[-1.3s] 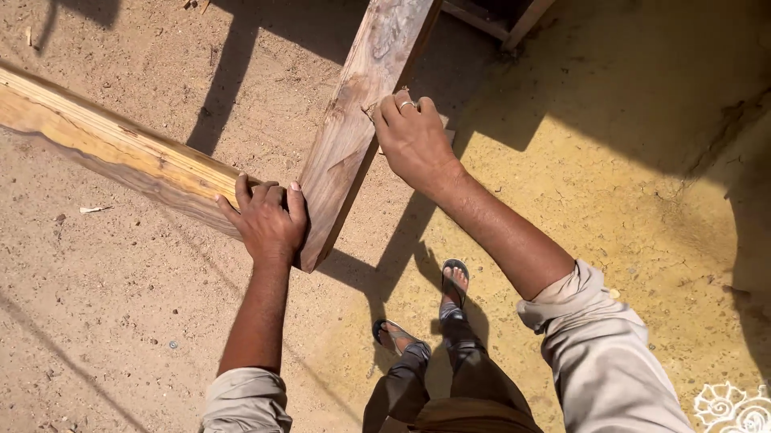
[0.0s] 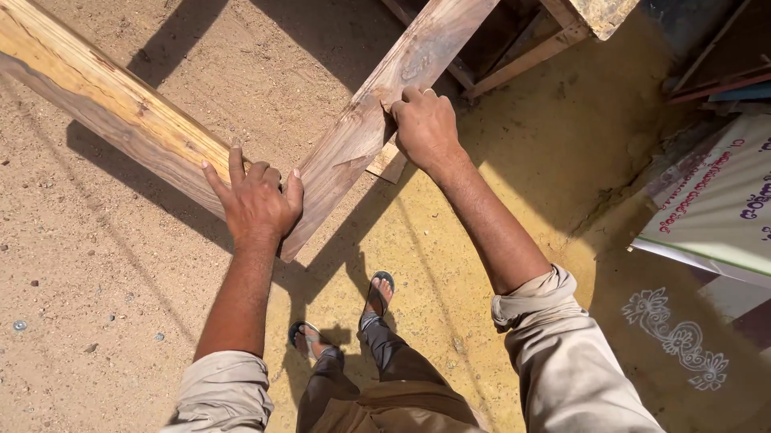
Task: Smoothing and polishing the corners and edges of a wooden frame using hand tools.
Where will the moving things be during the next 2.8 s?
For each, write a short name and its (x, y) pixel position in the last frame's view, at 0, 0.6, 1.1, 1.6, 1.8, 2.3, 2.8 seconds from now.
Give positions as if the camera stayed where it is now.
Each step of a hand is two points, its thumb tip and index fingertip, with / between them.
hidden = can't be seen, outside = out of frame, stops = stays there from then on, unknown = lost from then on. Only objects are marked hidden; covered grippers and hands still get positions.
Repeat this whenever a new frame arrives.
small blue putty scraper: (388, 111) (424, 109) (450, 62) (409, 172) (393, 216) (310, 246) (318, 250)
right hand: (405, 121)/(401, 122) (441, 128)/(430, 108) (478, 57)/(463, 49) (481, 117)/(473, 124) (395, 220)/(386, 202) (296, 273)/(315, 246) (321, 274)/(323, 253)

